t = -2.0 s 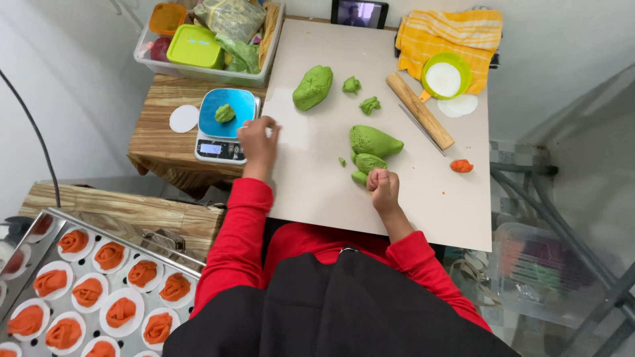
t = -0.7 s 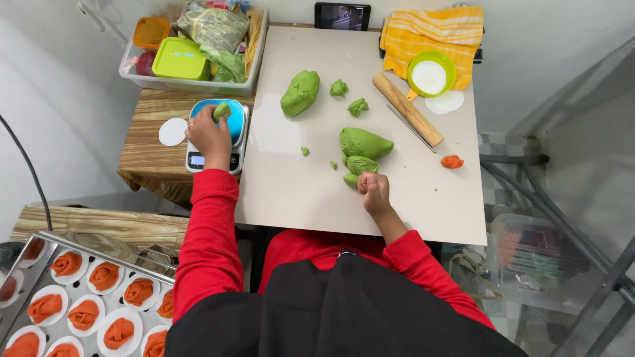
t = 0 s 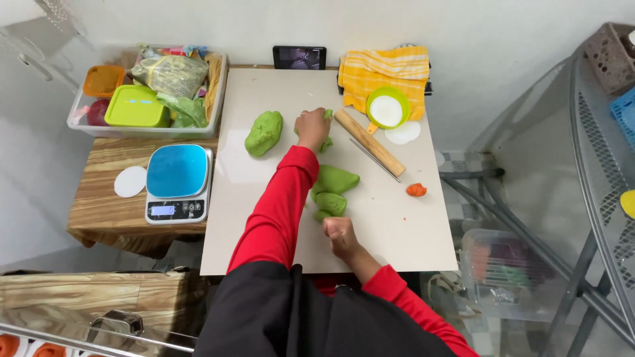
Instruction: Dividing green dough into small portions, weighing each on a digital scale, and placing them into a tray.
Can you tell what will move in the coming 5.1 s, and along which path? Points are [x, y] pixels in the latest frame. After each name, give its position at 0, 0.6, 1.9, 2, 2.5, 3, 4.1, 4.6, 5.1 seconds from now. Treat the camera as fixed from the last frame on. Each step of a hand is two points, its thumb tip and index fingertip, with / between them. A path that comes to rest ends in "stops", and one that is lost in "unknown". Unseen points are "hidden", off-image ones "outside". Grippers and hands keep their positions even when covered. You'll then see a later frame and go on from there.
left hand: [329, 121]/[324, 116] [278, 204]/[274, 194] [320, 223]/[316, 212] [318, 220]/[312, 204] [320, 212]/[312, 197] [323, 213]/[315, 198] [321, 215]/[313, 209] [316, 222]/[318, 212] [313, 222]/[317, 216]
right hand: [330, 222]/[332, 238] [335, 222]/[335, 238] [338, 223]/[340, 241] [341, 223]/[342, 240] [339, 224]/[341, 241] [335, 225]/[338, 242] [322, 186]/[320, 206] [357, 187]/[343, 205] [377, 186]/[366, 207]

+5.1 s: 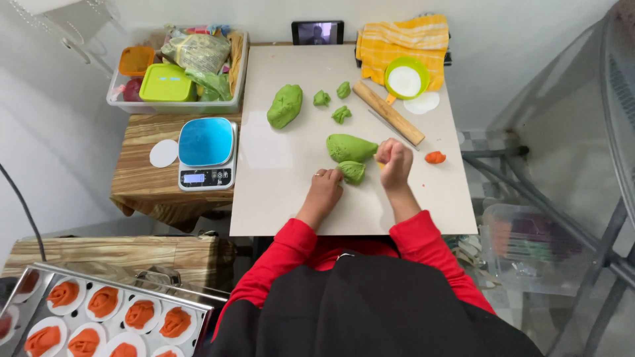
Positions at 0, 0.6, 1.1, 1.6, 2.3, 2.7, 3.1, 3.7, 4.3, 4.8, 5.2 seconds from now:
small green dough portion: hidden hidden [202, 127] [204, 133] [208, 127] [235, 126] [322, 181] [320, 178] [231, 144] [198, 138] [198, 138]
orange plastic dough cutter: [381, 165] [384, 187] hidden hidden hidden hidden [345, 172] hidden hidden hidden hidden
left hand: [336, 186]/[339, 179] [271, 142]/[275, 144] [206, 133]/[191, 123] [305, 157]/[298, 144] [225, 134]/[202, 121] [241, 133]/[234, 123] [330, 181]/[328, 176] [327, 178]/[321, 174] [238, 144]/[226, 135] [264, 139]/[256, 128] [330, 173]/[336, 162]
right hand: [400, 139]/[389, 161] [400, 154]/[393, 175] [385, 158]/[381, 179] [380, 159]/[377, 179] [375, 164]/[373, 182] [374, 164]/[374, 184] [378, 146]/[365, 165] [330, 150]/[328, 170] [322, 165]/[327, 181] [321, 168]/[326, 183] [349, 178]/[351, 193]

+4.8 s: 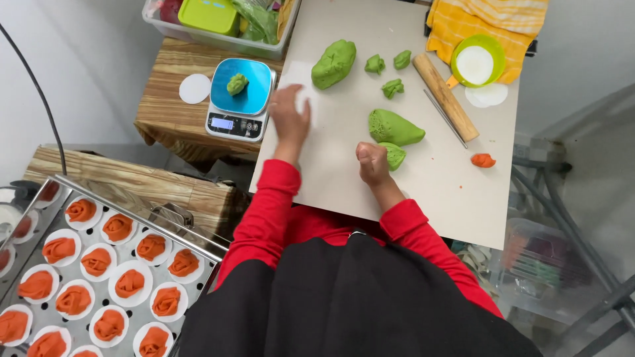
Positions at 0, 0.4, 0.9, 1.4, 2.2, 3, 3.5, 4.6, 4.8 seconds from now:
small green dough portion: [237, 84] [237, 84] [237, 84] [283, 111] [356, 154] [312, 122] [239, 80] [237, 85] [237, 85]
orange plastic dough cutter: hidden hidden hidden hidden [378, 156] [369, 154] [364, 152] hidden hidden
left hand: [306, 101]/[302, 87] [367, 153]/[376, 143] [376, 155]/[376, 150] [262, 92]/[247, 76] [353, 170]/[349, 144] [314, 131]/[308, 118] [267, 94]/[245, 78] [358, 159]/[355, 155] [337, 129]/[331, 120]
right hand: [362, 148]/[363, 164] [392, 167]/[387, 182] [394, 166]/[389, 181] [401, 163]/[393, 179] [422, 137]/[401, 152] [368, 121]/[360, 143] [381, 128]/[373, 149] [389, 155]/[383, 173] [392, 155]/[386, 173]

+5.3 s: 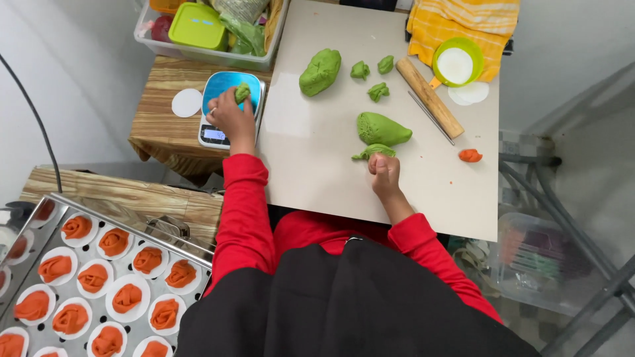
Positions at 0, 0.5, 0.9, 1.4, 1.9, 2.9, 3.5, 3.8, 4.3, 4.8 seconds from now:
small green dough portion: [242, 93] [336, 163] [331, 161] [223, 93] [221, 95] [230, 95] [355, 91] [360, 88] [355, 93] [355, 93]
large oval green dough lump: [319, 72] [319, 72] [319, 72] [319, 72] [319, 72] [319, 72] [319, 72] [319, 72] [325, 71] [316, 108]
orange plastic dough cutter: hidden [348, 160] [347, 162] [346, 164] [353, 167] [367, 173] [375, 168] stops
left hand: [247, 98]/[237, 90] [333, 170]/[338, 157] [332, 171]/[335, 157] [229, 101]/[215, 91] [343, 158]/[346, 142] [259, 101]/[235, 83] [354, 99]/[357, 82] [361, 97]/[360, 73] [330, 79]/[319, 55] [320, 114]/[309, 99]
right hand: [380, 158]/[376, 175] [370, 128]/[362, 150] [345, 138]/[343, 159] [366, 135]/[360, 154] [349, 156]/[347, 173] [389, 158]/[380, 176] [398, 153]/[386, 171] stops

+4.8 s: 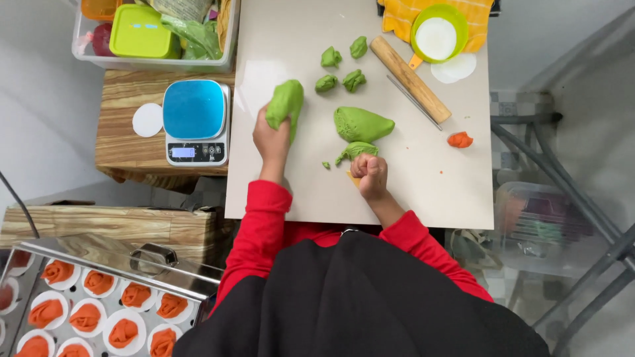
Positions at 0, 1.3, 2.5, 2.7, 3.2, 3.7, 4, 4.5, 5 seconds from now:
large oval green dough lump: [285, 107] [313, 139] [318, 135] stops
orange plastic dough cutter: [353, 178] hidden hidden hidden [301, 159] [294, 170] [287, 170] [319, 174] [353, 177]
small green dough wedge: hidden hidden [268, 166] [261, 168] [290, 178] [289, 182] [286, 186] [298, 170] [309, 168]
left hand: [288, 117]/[273, 102] [290, 170]/[287, 162] [280, 171]/[273, 158] [270, 174]/[265, 162] [298, 192]/[296, 176] [297, 186]/[297, 179] [296, 188]/[293, 180] [287, 145]/[274, 133] [314, 177]/[305, 161]
right hand: [377, 157]/[368, 174] [287, 144]/[294, 159] [268, 131]/[277, 149] [269, 125]/[279, 145] [334, 128]/[329, 149] [314, 147]/[312, 166] [290, 153]/[296, 170] [323, 186]/[326, 192] [384, 180]/[373, 192]

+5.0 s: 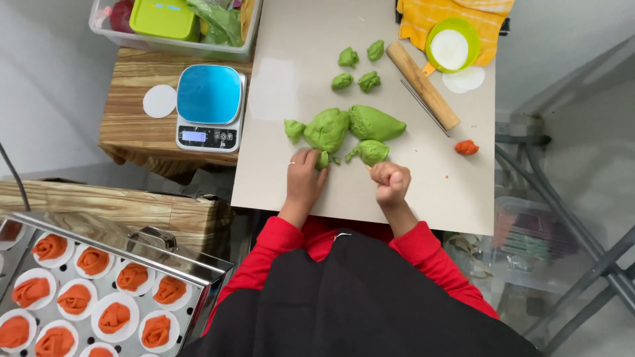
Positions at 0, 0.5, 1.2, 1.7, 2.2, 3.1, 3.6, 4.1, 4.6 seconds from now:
small green dough wedge: [322, 160] [253, 124] [207, 93] stops
small green dough offcut: [294, 129] [294, 129] [294, 129] [298, 132] [299, 130] [296, 132] [291, 126] [359, 164] [361, 165]
left hand: [325, 169]/[320, 152] [260, 129]/[247, 122] [268, 122]/[250, 94] [301, 139]/[297, 116] [302, 136]/[299, 118] [300, 132]/[297, 120] [293, 128]/[282, 125] [356, 173]/[356, 169] [359, 177]/[357, 181]
right hand: [401, 173]/[387, 186] [394, 152]/[383, 165] [396, 149]/[383, 163] [396, 147]/[385, 162] [390, 149]/[381, 164] [391, 149]/[381, 166] [396, 147]/[385, 163] [386, 154]/[378, 171] [403, 170]/[386, 185]

